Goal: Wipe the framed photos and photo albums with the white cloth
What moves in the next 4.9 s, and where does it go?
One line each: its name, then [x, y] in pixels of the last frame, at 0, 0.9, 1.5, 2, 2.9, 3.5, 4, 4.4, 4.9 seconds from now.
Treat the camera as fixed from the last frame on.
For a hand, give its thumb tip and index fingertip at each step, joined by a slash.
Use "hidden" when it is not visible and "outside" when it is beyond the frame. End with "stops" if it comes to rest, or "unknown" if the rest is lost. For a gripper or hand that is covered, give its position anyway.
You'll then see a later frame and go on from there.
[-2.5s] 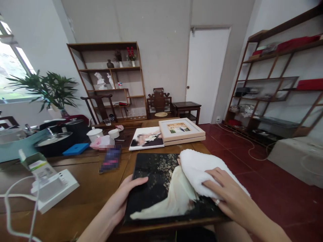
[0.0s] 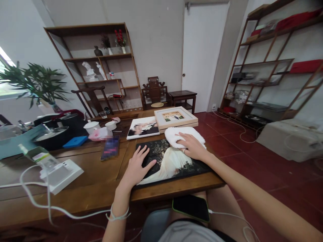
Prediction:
white fluffy cloth: [185, 138] [185, 138] [197, 157] [189, 141] [194, 157] [184, 139] [190, 157] [191, 138] [200, 165]
right hand: [183, 148]/[176, 145] [183, 147]/[177, 144] [205, 175]/[191, 173] [185, 151]/[179, 149] [198, 174]/[188, 173] [179, 149]/[174, 148] [194, 176]/[184, 175] [182, 145]/[179, 144] [204, 186]/[194, 185]

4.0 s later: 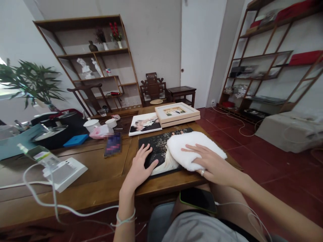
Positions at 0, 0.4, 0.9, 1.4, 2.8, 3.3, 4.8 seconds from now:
white fluffy cloth: [194, 150] [194, 132] [206, 157] [195, 134] [179, 147] [205, 143] [175, 148]
left hand: [157, 160]/[154, 149] [156, 160]/[154, 149] [157, 159]/[154, 148] [157, 159]/[154, 149] [155, 158]/[155, 148] [152, 156]/[154, 148] [149, 156]/[150, 147]
right hand: [200, 168]/[190, 168] [185, 139]/[182, 139] [211, 177]/[200, 177] [182, 140]/[179, 139] [174, 164]/[165, 161] [194, 156]/[192, 153] [169, 165]/[163, 162]

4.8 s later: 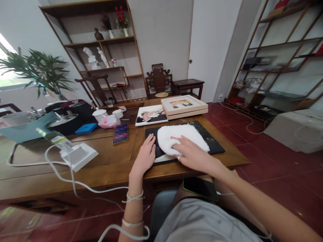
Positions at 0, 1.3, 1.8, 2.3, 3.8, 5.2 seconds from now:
white fluffy cloth: [182, 138] [200, 133] [200, 136] [196, 123] [190, 148] [189, 136]
right hand: [175, 153]/[169, 151] [203, 146]/[196, 147] [203, 148]/[201, 152] [192, 129]/[193, 132] [192, 167]/[183, 169] [185, 150]/[177, 148]

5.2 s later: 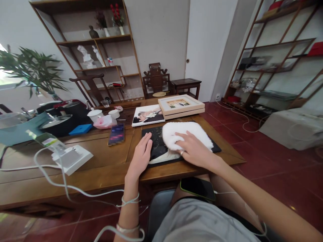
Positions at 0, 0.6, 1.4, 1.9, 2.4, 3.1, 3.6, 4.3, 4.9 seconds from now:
white fluffy cloth: [186, 136] [186, 149] [171, 126] [201, 133] [205, 138] [200, 132] [197, 135] [191, 144] [184, 124]
left hand: [151, 141]/[153, 134] [155, 144]/[156, 139] [159, 148]/[157, 139] [151, 144]/[154, 138] stops
right hand: [182, 150]/[174, 148] [191, 166]/[183, 168] [165, 135]/[162, 134] [199, 146]/[194, 146] [210, 152]/[208, 155] [195, 144]/[200, 147] [196, 144]/[198, 147] [193, 165]/[185, 168] [177, 134]/[173, 134]

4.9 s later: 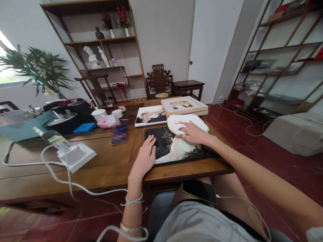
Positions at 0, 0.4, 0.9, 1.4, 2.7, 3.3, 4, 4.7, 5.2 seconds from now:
white fluffy cloth: [187, 125] [199, 143] [196, 132] [182, 133] [182, 143] [189, 132] [180, 154] [165, 127] [179, 126]
right hand: [180, 136]/[177, 135] [205, 162]/[195, 165] [189, 144]/[192, 148] [178, 146]/[171, 146] [174, 162]/[170, 159] [178, 145]/[173, 142] [189, 177]/[179, 182] [157, 131]/[157, 132] [174, 130]/[173, 132]

